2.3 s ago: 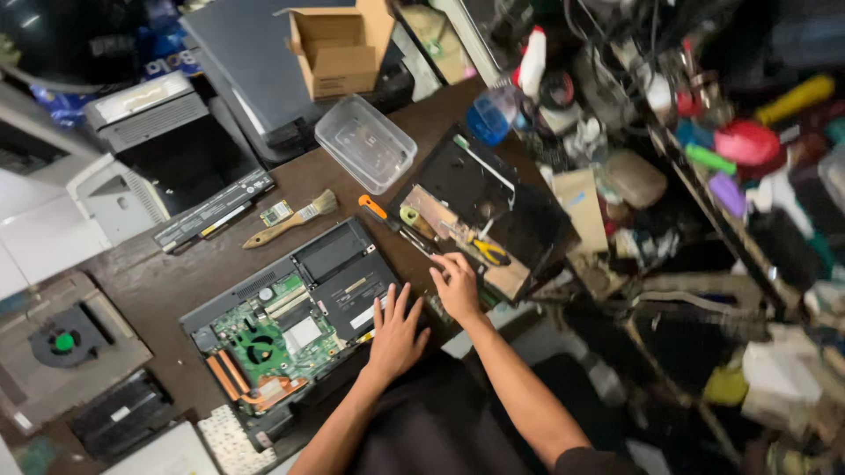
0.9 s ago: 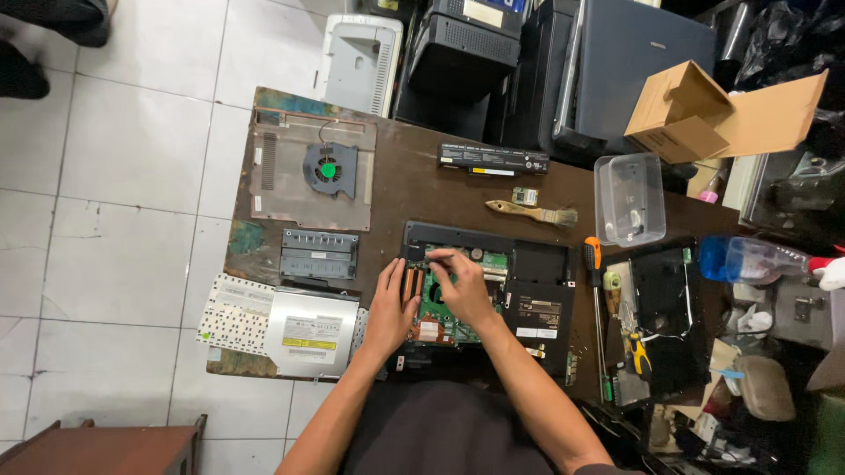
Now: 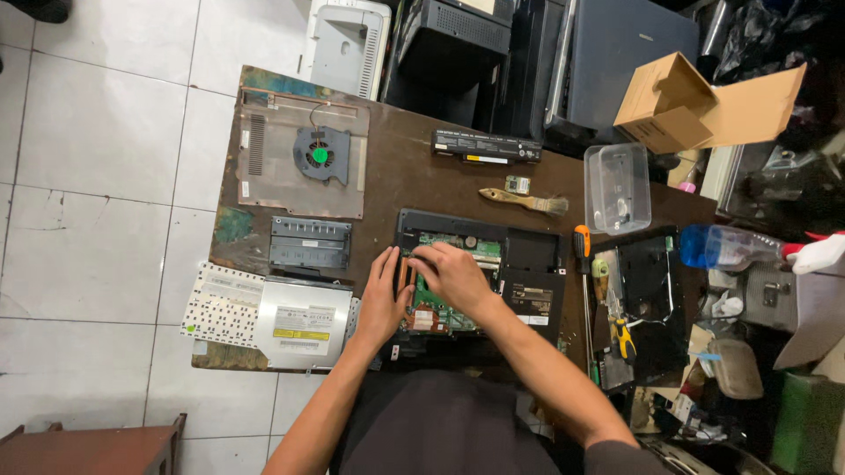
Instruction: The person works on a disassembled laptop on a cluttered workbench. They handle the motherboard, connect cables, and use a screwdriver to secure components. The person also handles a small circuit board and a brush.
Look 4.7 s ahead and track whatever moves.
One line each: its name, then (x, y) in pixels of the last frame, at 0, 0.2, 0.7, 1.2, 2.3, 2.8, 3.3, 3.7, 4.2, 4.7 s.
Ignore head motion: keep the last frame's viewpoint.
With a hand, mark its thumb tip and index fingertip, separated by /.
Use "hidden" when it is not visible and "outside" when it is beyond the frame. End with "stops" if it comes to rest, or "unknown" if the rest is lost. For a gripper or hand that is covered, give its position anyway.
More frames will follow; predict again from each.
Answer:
small black-handled screwdriver: (413, 255) (413, 254) hidden hidden hidden hidden hidden hidden (428, 248) (447, 259)
left hand: (410, 289)/(397, 247) (409, 288)/(396, 248) (408, 289)/(401, 247) (408, 258)/(411, 252) (426, 258)/(423, 244) (407, 256)/(404, 267) (415, 261)/(415, 260) (423, 264)/(419, 249) (403, 262)/(407, 247) (420, 270)/(423, 256)
right hand: (413, 262)/(414, 255) (410, 260)/(416, 257) (419, 266)/(424, 265) (413, 259)/(417, 255) (428, 250)/(429, 251) (422, 252)/(419, 256) (418, 253)/(427, 252) (428, 250)/(428, 246) (441, 250)/(441, 249) (468, 265)/(464, 258)

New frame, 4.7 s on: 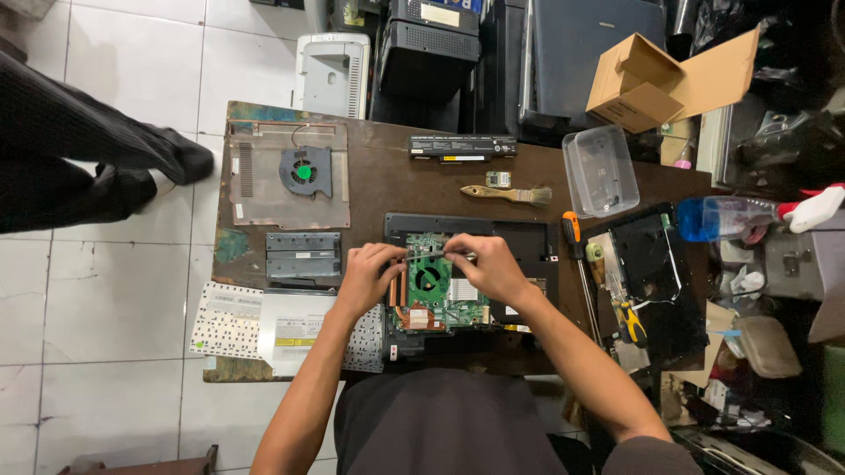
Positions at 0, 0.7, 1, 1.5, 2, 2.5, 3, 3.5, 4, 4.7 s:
small black-handled screwdriver: (429, 255) (541, 361) (626, 426) (665, 465) (584, 348) (570, 348) (457, 254) stops
left hand: (405, 269)/(407, 255) (526, 345)/(531, 357) (610, 407)/(605, 409) (632, 441)/(616, 429) (543, 381)/(533, 388) (417, 307)/(412, 288) (397, 285)/(375, 258) (399, 277)/(378, 254) (390, 272)/(383, 251) (390, 272)/(380, 248)
right hand: (448, 258)/(443, 251) (535, 370)/(541, 353) (592, 407)/(592, 393) (634, 435)/(633, 432) (578, 344)/(579, 335) (557, 336)/(557, 330) (463, 264)/(464, 248) stops

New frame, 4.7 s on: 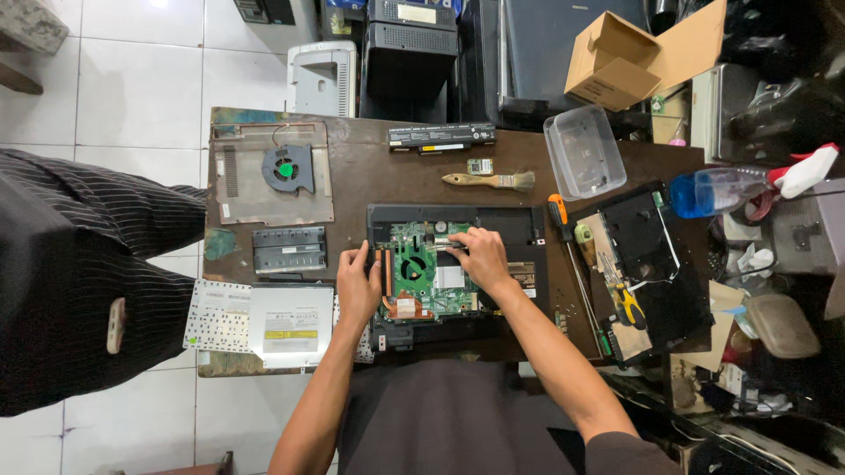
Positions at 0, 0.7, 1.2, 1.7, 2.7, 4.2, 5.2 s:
black laptop with exposed motherboard: (457, 273) (456, 275) (453, 274) (459, 275) (447, 276) (461, 353) (454, 348)
small black-handled screwdriver: (448, 244) (550, 259) (554, 256) (574, 265) hidden hidden (539, 272)
left hand: (377, 264)/(366, 242) (382, 266)/(364, 251) (392, 261)/(365, 254) (381, 257)/(366, 257) (374, 249)/(370, 249) (391, 262)/(381, 261) (377, 280)/(358, 270)
right hand: (449, 252)/(448, 243) (544, 253)/(551, 245) (547, 248)/(547, 246) (563, 253)/(554, 248) (532, 221)/(527, 207) (511, 456)/(503, 445) (538, 278)/(539, 270)

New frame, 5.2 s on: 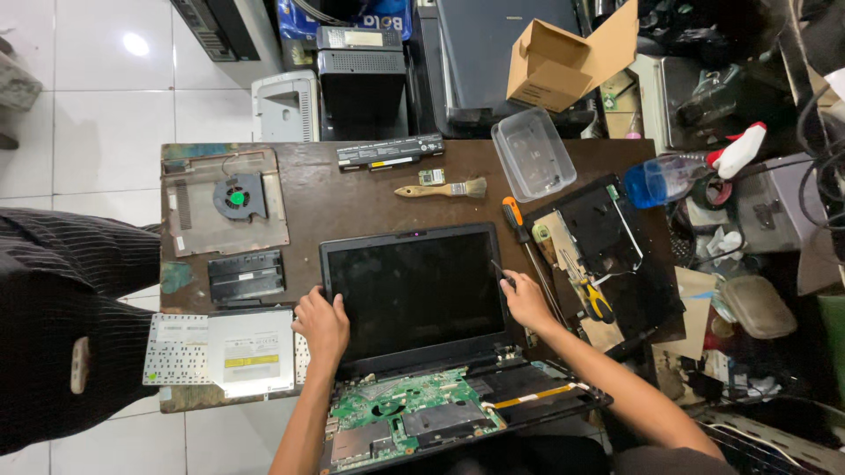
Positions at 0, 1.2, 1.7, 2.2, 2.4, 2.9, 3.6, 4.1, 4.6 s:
black laptop with exposed motherboard: (422, 359) (428, 248) (416, 231) (400, 234) (407, 237) (410, 244) (424, 243) stops
small black-handled screwdriver: (503, 274) (556, 163) (536, 161) (531, 184) (533, 188) (536, 201) (544, 179) (495, 220) (445, 262)
left hand: (339, 298)/(320, 290) (301, 166)/(301, 161) (289, 166)/(292, 160) (285, 159)/(286, 151) (298, 170)/(302, 163) (311, 184)/(312, 175) (319, 193)/(321, 187) (312, 198)/(319, 181) (338, 291)/(335, 270)
right hand: (502, 281)/(503, 272) (542, 159)/(545, 152) (523, 159)/(523, 149) (518, 182)/(517, 174) (521, 185)/(521, 177) (527, 194)/(529, 189) (533, 172)/(534, 164) (542, 181)/(550, 168) (438, 263)/(437, 249)

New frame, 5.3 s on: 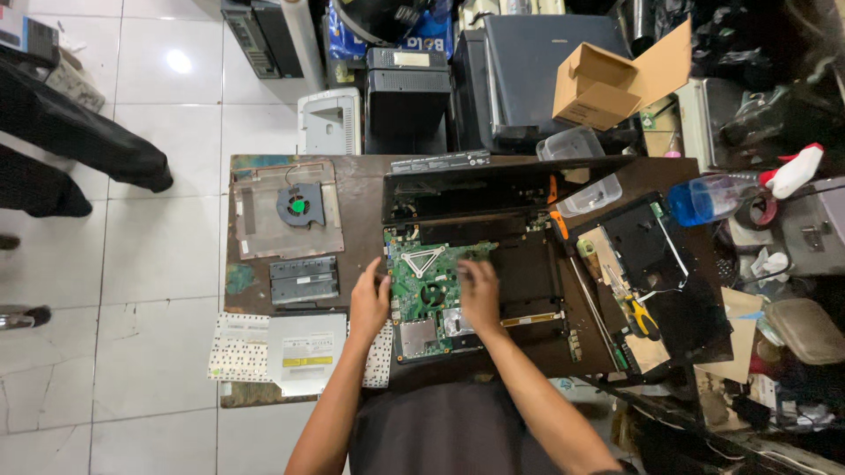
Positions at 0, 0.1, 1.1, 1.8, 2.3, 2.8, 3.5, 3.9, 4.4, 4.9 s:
small black-handled screwdriver: (463, 272) (423, 272) (404, 254) (392, 249) (384, 248) hidden hidden hidden hidden (375, 273)
left hand: (388, 279)/(381, 259) (391, 272)/(382, 252) (388, 270)/(386, 254) (391, 265)/(384, 248) (390, 265)/(385, 248) (388, 286)/(386, 270) (392, 292)/(391, 290) stops
right hand: (461, 279)/(456, 265) (422, 278)/(416, 262) (411, 257)/(395, 240) (407, 242)/(391, 237) (403, 241)/(387, 237) (423, 260)/(411, 250) (437, 308)/(427, 300) (431, 314)/(427, 296) stops

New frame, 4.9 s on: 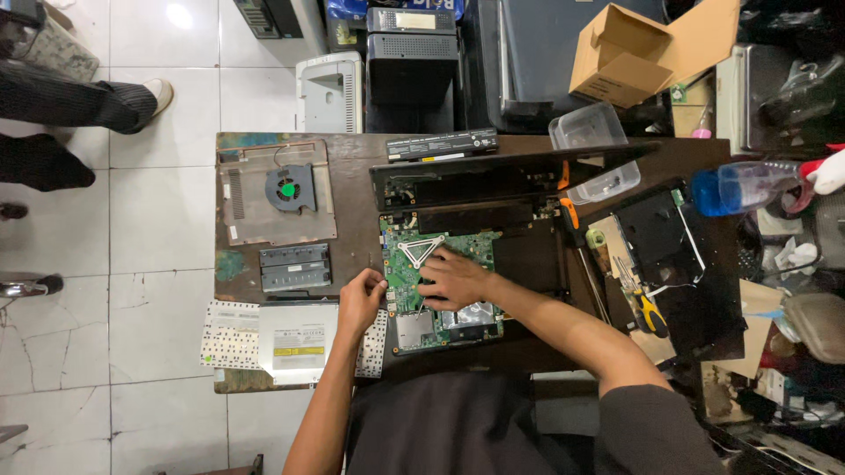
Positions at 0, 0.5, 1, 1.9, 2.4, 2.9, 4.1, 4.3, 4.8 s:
left hand: (385, 285)/(384, 282) (385, 286)/(382, 281) (386, 286)/(382, 282) (386, 286)/(383, 283) (387, 285)/(385, 284) (387, 287)/(386, 285) (407, 313)/(391, 289) (402, 318)/(388, 299) (393, 347)/(388, 329)
right hand: (424, 302)/(423, 290) (427, 306)/(428, 292) (427, 307)/(430, 292) (425, 305)/(427, 291) (426, 305)/(428, 291) (428, 306)/(430, 292) (492, 281)/(493, 266) (495, 272)/(493, 263) (495, 273)/(494, 263)

